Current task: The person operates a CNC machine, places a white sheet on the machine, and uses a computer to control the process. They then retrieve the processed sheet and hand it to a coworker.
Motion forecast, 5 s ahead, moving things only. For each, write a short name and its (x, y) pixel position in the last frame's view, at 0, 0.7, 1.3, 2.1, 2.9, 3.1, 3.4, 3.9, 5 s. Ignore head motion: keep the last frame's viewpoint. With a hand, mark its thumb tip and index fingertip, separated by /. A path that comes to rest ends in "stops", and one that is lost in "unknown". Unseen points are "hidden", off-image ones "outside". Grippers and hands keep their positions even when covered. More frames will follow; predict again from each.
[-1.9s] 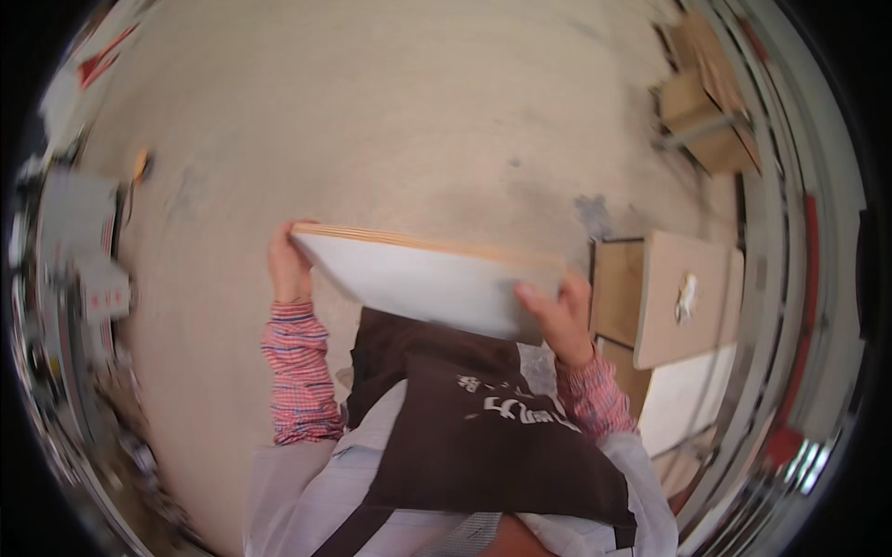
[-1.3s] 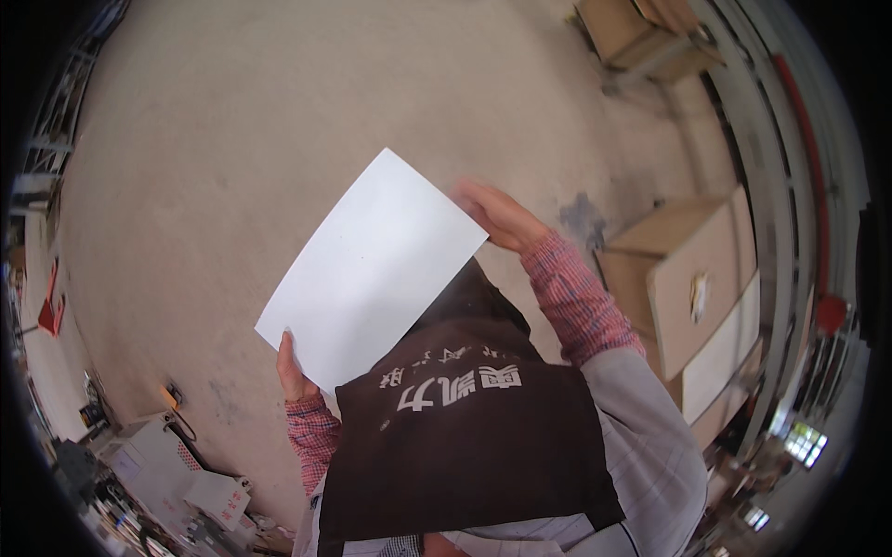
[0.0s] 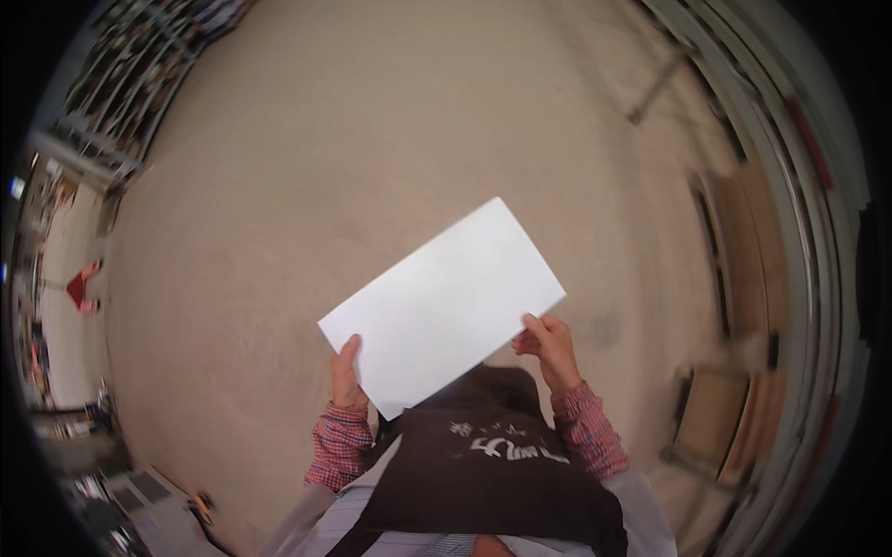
white rectangular panel: (442, 306) (498, 45) outside outside outside outside outside outside outside
left hand: (354, 336)/(366, 322) (434, 51)/(439, 57) outside outside outside outside outside outside outside
right hand: (527, 316)/(521, 328) (559, 64)/(550, 66) outside outside outside outside outside outside outside

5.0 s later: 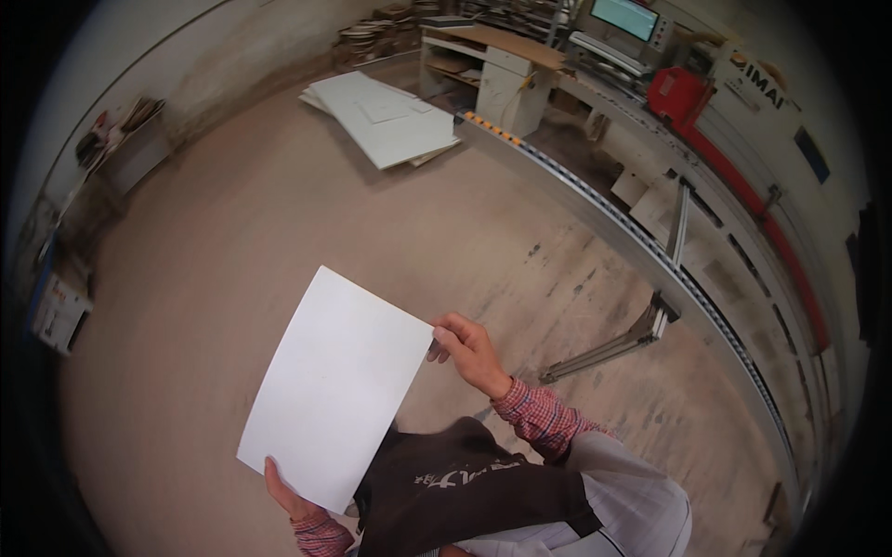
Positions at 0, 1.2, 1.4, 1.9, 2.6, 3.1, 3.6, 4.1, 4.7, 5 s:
white rectangular panel: (334, 387) (454, 100) (478, 100) (539, 88) (581, 93) (586, 96) stops
left hand: (268, 458)/(280, 429) (418, 88)/(427, 91) (451, 83)/(459, 88) (520, 70)/(523, 76) (566, 81)/(567, 74) (576, 85)/(581, 79) (586, 87)/(583, 84) stops
right hand: (441, 329)/(432, 333) (495, 123)/(500, 130) (511, 125)/(510, 133) (567, 104)/(561, 109) (605, 107)/(600, 110) (604, 111)/(600, 114) (603, 109)/(601, 114) (643, 67)/(648, 66) stops

